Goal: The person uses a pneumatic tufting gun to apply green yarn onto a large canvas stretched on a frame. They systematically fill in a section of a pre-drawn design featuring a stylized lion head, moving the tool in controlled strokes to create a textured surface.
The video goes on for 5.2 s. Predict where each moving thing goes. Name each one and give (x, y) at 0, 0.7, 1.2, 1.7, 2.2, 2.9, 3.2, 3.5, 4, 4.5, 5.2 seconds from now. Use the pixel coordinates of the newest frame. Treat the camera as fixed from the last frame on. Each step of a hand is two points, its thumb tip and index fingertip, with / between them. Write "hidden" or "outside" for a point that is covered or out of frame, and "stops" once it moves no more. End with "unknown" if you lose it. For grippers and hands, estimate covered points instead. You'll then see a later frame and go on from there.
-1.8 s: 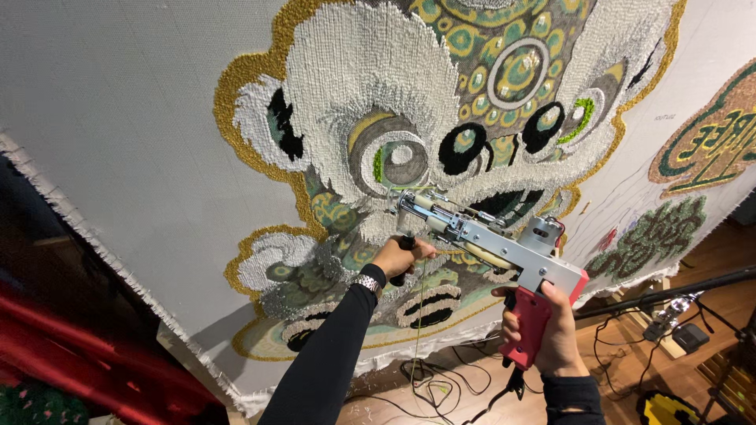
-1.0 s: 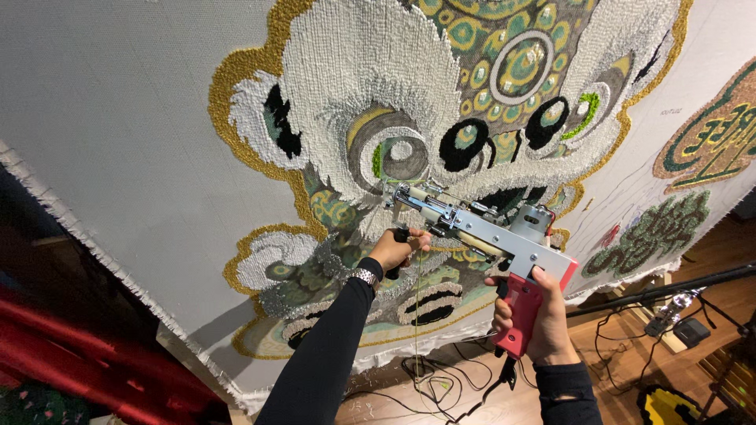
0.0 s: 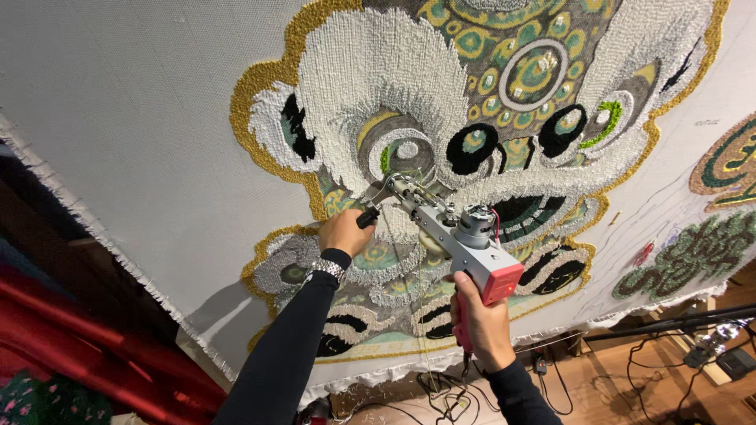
grey and pink tufting gun: (461, 244) (456, 240) (459, 235) (461, 227) (463, 222) (467, 218) (468, 219) (470, 220) (517, 216) (543, 243) (524, 251)
left hand: (373, 222)/(365, 230) (368, 217)/(359, 220) (368, 212)/(361, 212) (368, 205)/(359, 203) (366, 201)/(357, 199) (367, 195)/(358, 194) (366, 195)/(359, 197) (370, 196)/(361, 191) (451, 209)/(449, 206) (459, 235)/(465, 242) (438, 257)/(448, 257)
right hand: (460, 275)/(449, 281) (455, 272)/(448, 282) (458, 266)/(448, 276) (461, 260)/(451, 274) (463, 254)/(452, 272) (469, 250)/(456, 263) (470, 253)/(452, 266) (475, 255)/(452, 260) (556, 258)/(504, 262) (611, 280)/(546, 289) (578, 285)/(525, 297)

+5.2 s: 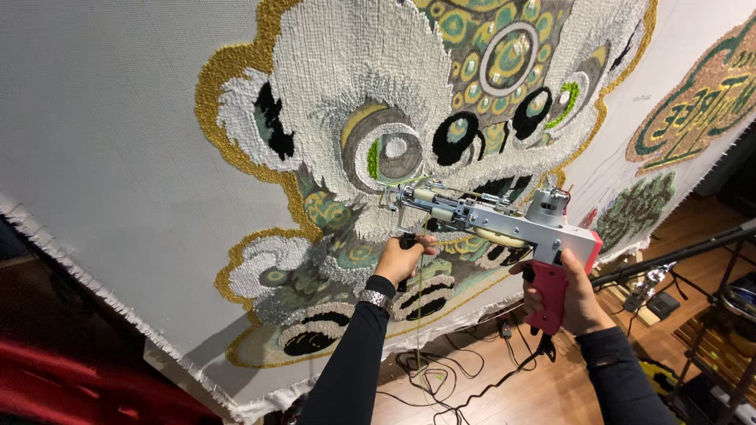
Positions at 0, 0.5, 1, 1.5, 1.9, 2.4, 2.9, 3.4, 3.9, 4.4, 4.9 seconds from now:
grey and pink tufting gun: (508, 227) (496, 235) (484, 253) (454, 253) (459, 256) (485, 249) (503, 244) (484, 248) (473, 247) (494, 249) (556, 253)
left hand: (423, 242)/(432, 241) (418, 253)/(427, 246) (410, 266)/(417, 263) (397, 273)/(403, 270) (401, 276)/(406, 271) (425, 270)/(431, 266) (440, 262)/(446, 258) (425, 271)/(431, 267) (411, 269)/(418, 264) (425, 269)/(432, 264) (369, 239)/(407, 224)
right hand: (565, 252)/(514, 270) (568, 246)/(527, 237) (659, 297)/(582, 250) (665, 275)/(620, 281) (683, 275)/(621, 247) (705, 280)/(631, 247) (716, 288)/(648, 262) (713, 286)/(643, 258) (695, 270)/(618, 235) (525, 280)/(529, 286) (579, 289)/(571, 290)

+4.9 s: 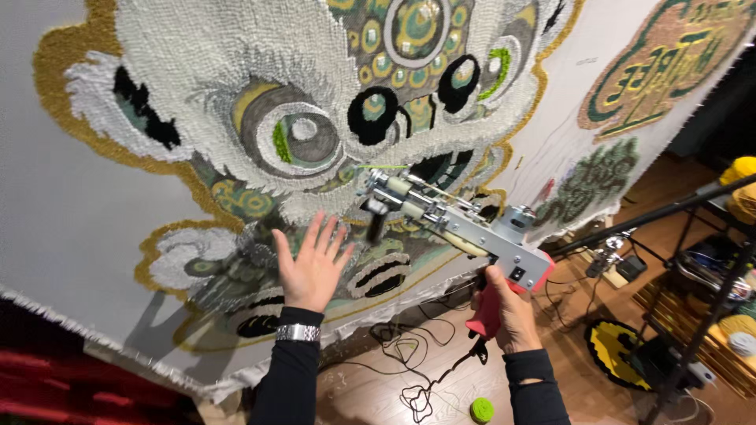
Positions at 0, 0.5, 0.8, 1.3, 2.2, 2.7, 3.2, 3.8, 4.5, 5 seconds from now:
grey and pink tufting gun: (475, 236) (468, 240) (464, 236) (471, 252) (482, 241) (466, 231) (449, 236) (479, 246) (340, 238) (381, 254)
green yarn strand: (417, 295) (417, 295) (417, 295) (417, 295) (417, 295) (417, 295) (417, 295) (417, 295) (462, 301) hidden
left hand: (273, 236)/(322, 216) (285, 236)/(301, 257) (296, 236)/(303, 260) (391, 259)/(378, 243) (424, 277)/(406, 263) (406, 259)/(401, 262) (382, 272)/(376, 271) (375, 251)/(379, 253) (279, 261)/(283, 267) (315, 259)/(313, 265)
right hand: (493, 272)/(490, 272) (493, 277)/(478, 283) (495, 276)/(478, 280) (508, 285)/(496, 286) (525, 261)/(513, 263) (494, 254)/(492, 250) (478, 258)/(477, 256) (412, 289)/(390, 272) (592, 291)/(618, 305) (570, 103)/(563, 122)

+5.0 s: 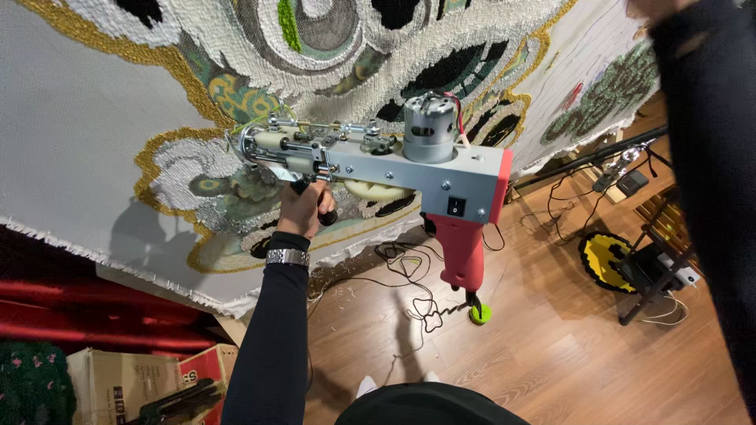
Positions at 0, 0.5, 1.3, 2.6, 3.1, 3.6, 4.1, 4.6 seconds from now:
grey and pink tufting gun: (396, 174) (388, 188) (400, 153) (453, 150) (444, 138) (431, 127) (411, 140) (400, 140)
left hand: (323, 178)/(320, 184) (313, 190)/(312, 190) (325, 185)/(330, 181) (362, 153)/(352, 162) (354, 136)/(345, 149) (347, 128)/(339, 141) (311, 125)/(296, 137) (283, 119)/(276, 119)
right hand: outside/(628, 13) (562, 5)/(562, 12) (488, 205)/(462, 186) (462, 206)/(465, 211) (451, 190)/(456, 195) (434, 178)/(442, 187) (396, 187)/(401, 197) (390, 195)/(392, 197)

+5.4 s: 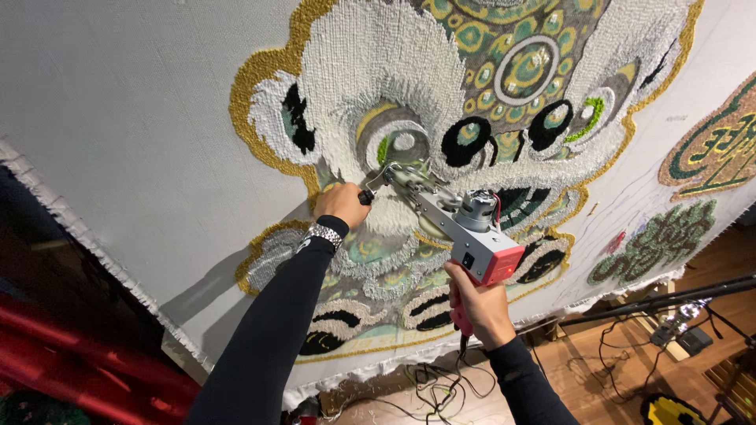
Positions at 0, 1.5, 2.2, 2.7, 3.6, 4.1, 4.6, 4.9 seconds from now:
grey and pink tufting gun: (458, 230) (460, 230) (463, 225) (467, 219) (473, 216) (490, 207) (529, 224) (530, 229)
left hand: (367, 208)/(359, 206) (368, 200)/(364, 204) (366, 193)/(361, 194) (364, 188)/(359, 188) (370, 183)/(362, 186) (416, 202)/(410, 189) (453, 219)/(452, 218) (449, 225)/(447, 224)
right hand: (449, 266)/(450, 273) (450, 270)/(451, 274) (452, 264)/(451, 265) (454, 257)/(454, 261) (456, 255)/(457, 262) (492, 254)/(481, 251) (545, 275)/(528, 277) (544, 280)/(515, 275)

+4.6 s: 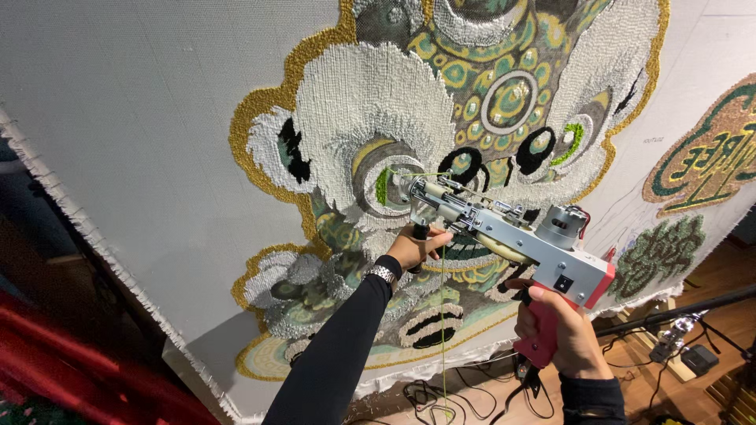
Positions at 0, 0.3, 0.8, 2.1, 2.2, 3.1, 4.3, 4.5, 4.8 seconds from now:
grey and pink tufting gun: (520, 242) (521, 247) (499, 241) (453, 238) (453, 239) (476, 230) (511, 239) (507, 237) (504, 234)
left hand: (448, 238)/(447, 238) (444, 245)/(443, 243) (430, 246)/(428, 251) (379, 214)/(371, 221) (377, 215)/(370, 218) (415, 217)/(403, 212) (442, 235)/(441, 239) (437, 239)/(437, 244) (434, 239)/(433, 245)
right hand: (535, 290)/(520, 293) (535, 295)/(507, 291) (512, 287)/(491, 287) (441, 279)/(442, 281) (442, 279)/(444, 283) (470, 274)/(466, 276) (527, 285)/(506, 285) (522, 284)/(498, 283) (515, 280)/(491, 280)

